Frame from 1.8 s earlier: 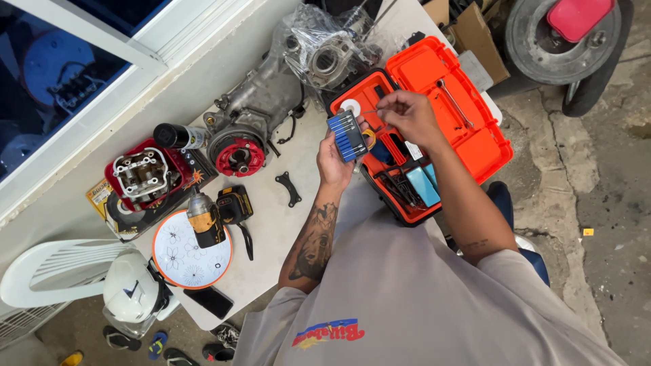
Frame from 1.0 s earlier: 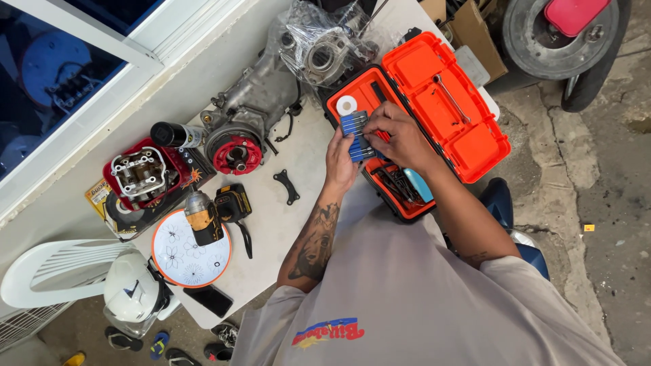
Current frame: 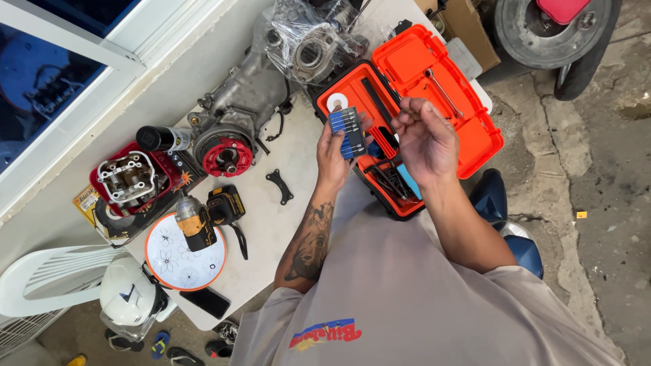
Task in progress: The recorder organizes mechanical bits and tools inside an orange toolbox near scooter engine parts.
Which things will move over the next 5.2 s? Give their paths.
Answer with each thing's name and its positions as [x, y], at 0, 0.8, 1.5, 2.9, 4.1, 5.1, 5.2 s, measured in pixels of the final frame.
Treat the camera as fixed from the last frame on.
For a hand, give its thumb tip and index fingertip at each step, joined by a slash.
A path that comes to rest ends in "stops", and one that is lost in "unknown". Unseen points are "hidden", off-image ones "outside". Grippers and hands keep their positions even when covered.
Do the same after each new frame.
clear case of blue rotary bits: [348, 133] [319, 134] [324, 137] [338, 135] [298, 140] [305, 146] [307, 146]
left hand: [340, 126]/[343, 106] [315, 132]/[311, 111] [310, 136]/[315, 111] [330, 141]/[331, 115] [294, 140]/[293, 121] [301, 147]/[298, 124] [303, 147]/[300, 125]
right hand: [429, 105]/[414, 104] [354, 118]/[356, 108] [359, 114]/[361, 111] [352, 145]/[338, 137] [371, 143]/[378, 124] [379, 134]/[380, 125] [388, 161]/[387, 154]

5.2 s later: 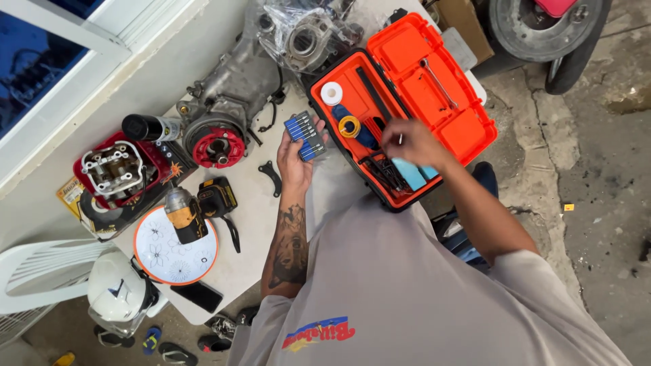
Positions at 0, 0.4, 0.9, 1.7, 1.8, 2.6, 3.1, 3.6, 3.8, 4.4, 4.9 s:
clear case of blue rotary bits: [304, 136] [309, 134] [301, 138] [300, 141] [300, 140] [299, 135] [308, 134] [316, 143] stops
yellow tape roll: [349, 127] [349, 127] [347, 129] [347, 90] [350, 92] [350, 92] [350, 92] [355, 84] hidden hidden hidden
long blue plastic pouch: [355, 127] [355, 127] [355, 127] [355, 127] [346, 120] [397, 116] [457, 98] [363, 90] [357, 84] [347, 78] [346, 76]
left hand: [300, 137]/[297, 114] [306, 135]/[303, 111] [297, 139]/[290, 115] [296, 142]/[289, 119] [296, 141]/[288, 118] [294, 136]/[285, 112] [303, 131]/[299, 109] [311, 141]/[310, 121] [304, 144]/[302, 123] [305, 142]/[306, 124] [305, 142]/[307, 124]
right hand: [387, 151]/[386, 144] [399, 197]/[393, 194] [357, 144]/[354, 126] [351, 112]/[360, 83] [351, 136]/[357, 119] [385, 113]/[384, 105] [427, 113]/[435, 113] [353, 107]/[358, 88] [350, 109]/[358, 87] [352, 108]/[349, 80] [347, 103]/[345, 77]

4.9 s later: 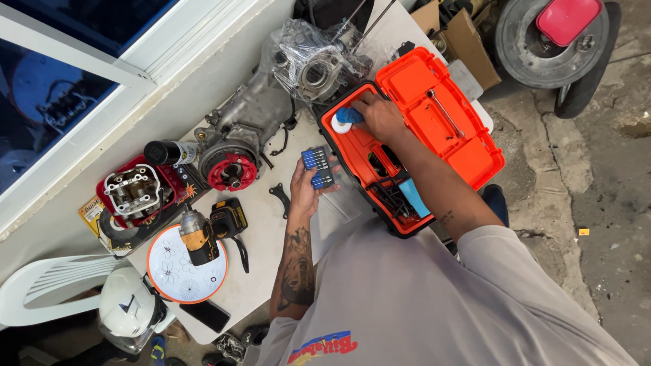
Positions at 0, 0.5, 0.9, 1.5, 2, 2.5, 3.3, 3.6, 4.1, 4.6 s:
clear case of blue rotary bits: [318, 168] [315, 169] [314, 170] [316, 169] [315, 170] [324, 146] [331, 140] [318, 154] [294, 181] [278, 199]
yellow tape roll: hidden hidden [366, 125] [362, 122] [355, 123] [350, 141] [358, 144] [363, 114] [364, 115] [355, 107]
long blue plastic pouch: [350, 116] [355, 104] [355, 110] [355, 133] [353, 113] [357, 125] [369, 125] [374, 101] [371, 159] [364, 162]
left hand: [312, 166]/[315, 148] [310, 168]/[313, 151] [308, 169]/[311, 151] [310, 168]/[313, 151] [310, 170]/[313, 153] [345, 151]/[321, 134] [347, 145]/[337, 135] [324, 149]/[322, 144] [293, 173]/[295, 169] [272, 195]/[276, 189]
right hand: [353, 129]/[352, 104] [357, 124]/[362, 100] [366, 127]/[367, 106] [364, 140]/[371, 125] [359, 128]/[355, 102] [355, 140]/[363, 135] [364, 140]/[366, 139] [364, 111]/[376, 109] [379, 165]/[389, 152] [379, 164]/[383, 147]

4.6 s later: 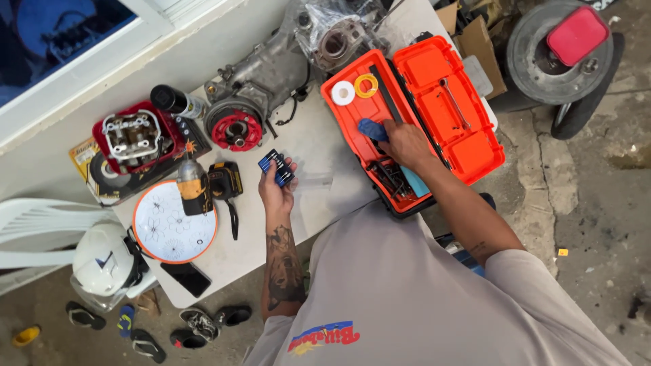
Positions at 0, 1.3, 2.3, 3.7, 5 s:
clear case of blue rotary bits: [277, 168] [257, 218] [286, 187] [264, 196] [291, 195]
yellow tape roll: [366, 85] [302, 127] [314, 125] [307, 126] [307, 126]
long blue plastic pouch: [373, 130] [305, 165] [313, 157] [244, 188] [269, 200]
orange toolbox tray: [382, 131] [325, 168] [329, 163] [324, 162] [324, 162]
left hand: [271, 162]/[276, 157] [249, 213]/[257, 204] [275, 179]/[289, 173] [251, 189]/[260, 186] [365, 149]/[360, 134]
right hand: [383, 145]/[389, 129] [318, 168]/[324, 163] [317, 164]/[330, 155] [357, 129]/[365, 125] [390, 145]/[389, 132]

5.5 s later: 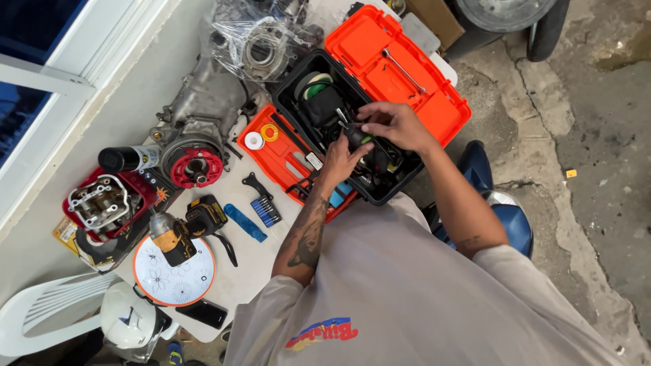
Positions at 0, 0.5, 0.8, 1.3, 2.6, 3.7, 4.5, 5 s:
black rotary tool: [368, 145] [360, 142] [354, 140] [353, 143] [353, 133] [348, 135] [342, 132] [342, 132]
left hand: [371, 146]/[360, 129] [349, 132]/[345, 117] [341, 133]/[340, 121] [340, 127]/[342, 119] [340, 121]/[342, 115] [328, 129]/[321, 124] [328, 125]/[319, 119] [334, 123]/[318, 125]
right hand: [364, 133]/[360, 118] [358, 153]/[351, 117] [344, 145]/[342, 119] [354, 150]/[356, 121] [337, 141]/[339, 114] [334, 145]/[335, 130] stops

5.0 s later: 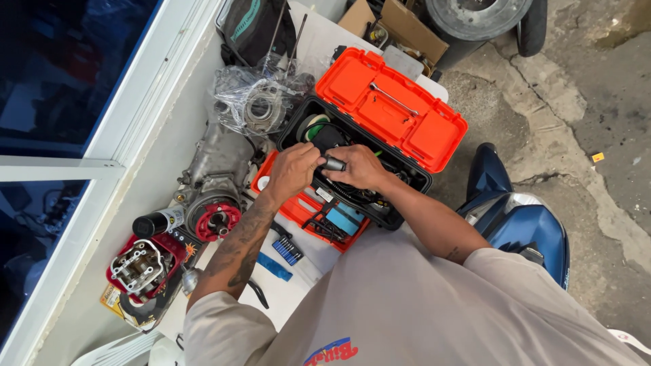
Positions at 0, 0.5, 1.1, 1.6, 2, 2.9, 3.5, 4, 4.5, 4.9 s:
black rotary tool: [336, 164] [334, 163] [352, 163] [347, 167] [342, 166] [326, 164] [328, 159] [328, 156] [332, 162] [345, 169]
small silver wrench: [394, 100] [394, 100] [394, 100] [394, 100] [388, 95] [388, 99] [355, 95] [331, 141] [335, 145] [347, 146]
left hand: [325, 158]/[311, 162] [323, 154]/[310, 161] [357, 158]/[332, 125] [350, 150]/[346, 140] [347, 152]/[341, 146] [333, 155]/[325, 149] [328, 148]/[323, 145] [334, 144]/[322, 147] [342, 150]/[327, 152] [357, 160]/[347, 157]
right hand: [326, 174]/[330, 162] [325, 170]/[328, 157] [344, 146]/[343, 135] [406, 104]/[408, 99] [404, 103]/[408, 97] [377, 92]/[384, 88] [355, 91]/[350, 90] [345, 138]/[335, 131] [347, 140]/[341, 139] [342, 137]/[355, 136]

